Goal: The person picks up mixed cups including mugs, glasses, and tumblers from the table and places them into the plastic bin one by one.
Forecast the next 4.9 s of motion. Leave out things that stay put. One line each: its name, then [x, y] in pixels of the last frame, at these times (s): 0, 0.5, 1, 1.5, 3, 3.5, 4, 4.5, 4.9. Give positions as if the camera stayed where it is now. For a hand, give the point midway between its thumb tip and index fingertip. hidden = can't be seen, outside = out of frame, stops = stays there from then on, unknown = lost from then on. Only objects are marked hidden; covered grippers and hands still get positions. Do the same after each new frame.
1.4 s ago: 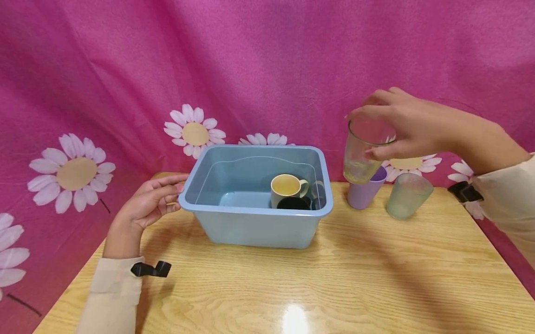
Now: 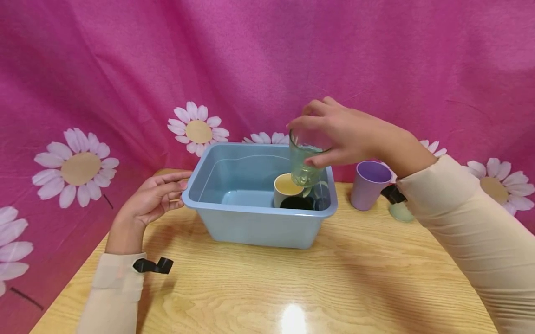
clear green glass: [308, 159] [290, 169] [273, 176] [260, 183] [261, 191] stops
right hand: [300, 149] [281, 161] [265, 171] [255, 179] [256, 192] [258, 195] [257, 195] [259, 195] [263, 192]

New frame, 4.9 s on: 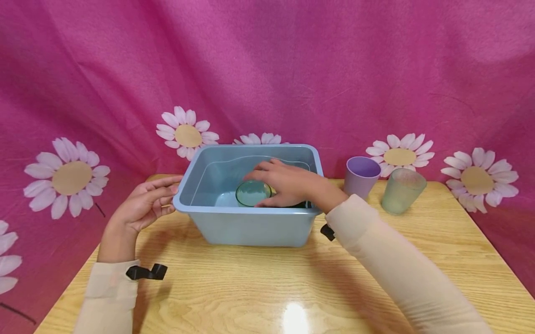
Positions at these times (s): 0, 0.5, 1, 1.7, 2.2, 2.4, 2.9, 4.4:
purple plastic tumbler: [360, 179] [360, 179] [360, 179] [360, 179] [360, 179] [360, 182] [361, 182] [363, 148]
right hand: [254, 193] [273, 180] [311, 164] [349, 162] [355, 171] [356, 173] [355, 172] [354, 137]

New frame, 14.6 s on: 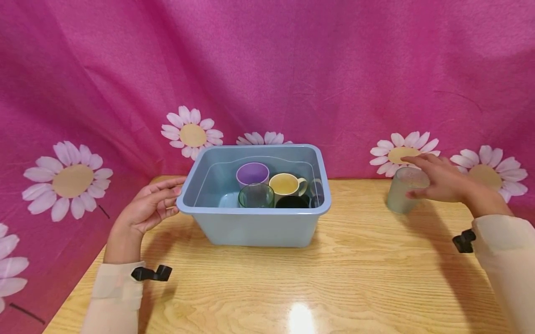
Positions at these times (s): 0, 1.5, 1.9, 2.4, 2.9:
frosted pale green tumbler: [406, 190] [404, 179] [400, 165] [390, 148] [384, 137]
right hand: [400, 178] [397, 169] [392, 159] [384, 141] [376, 130]

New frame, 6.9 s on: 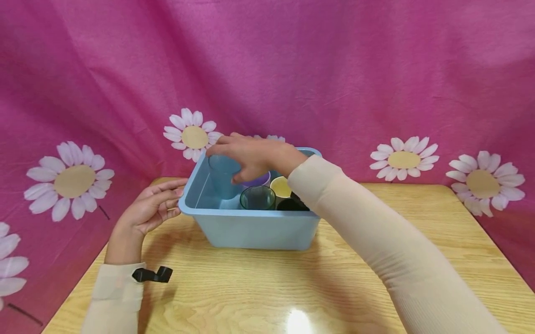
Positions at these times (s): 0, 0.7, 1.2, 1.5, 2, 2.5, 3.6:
frosted pale green tumbler: [225, 176] [227, 185] [227, 189] [226, 191] [225, 194] stops
right hand: [224, 171] [227, 180] [226, 186] [224, 189] [224, 194] [226, 198] [226, 200]

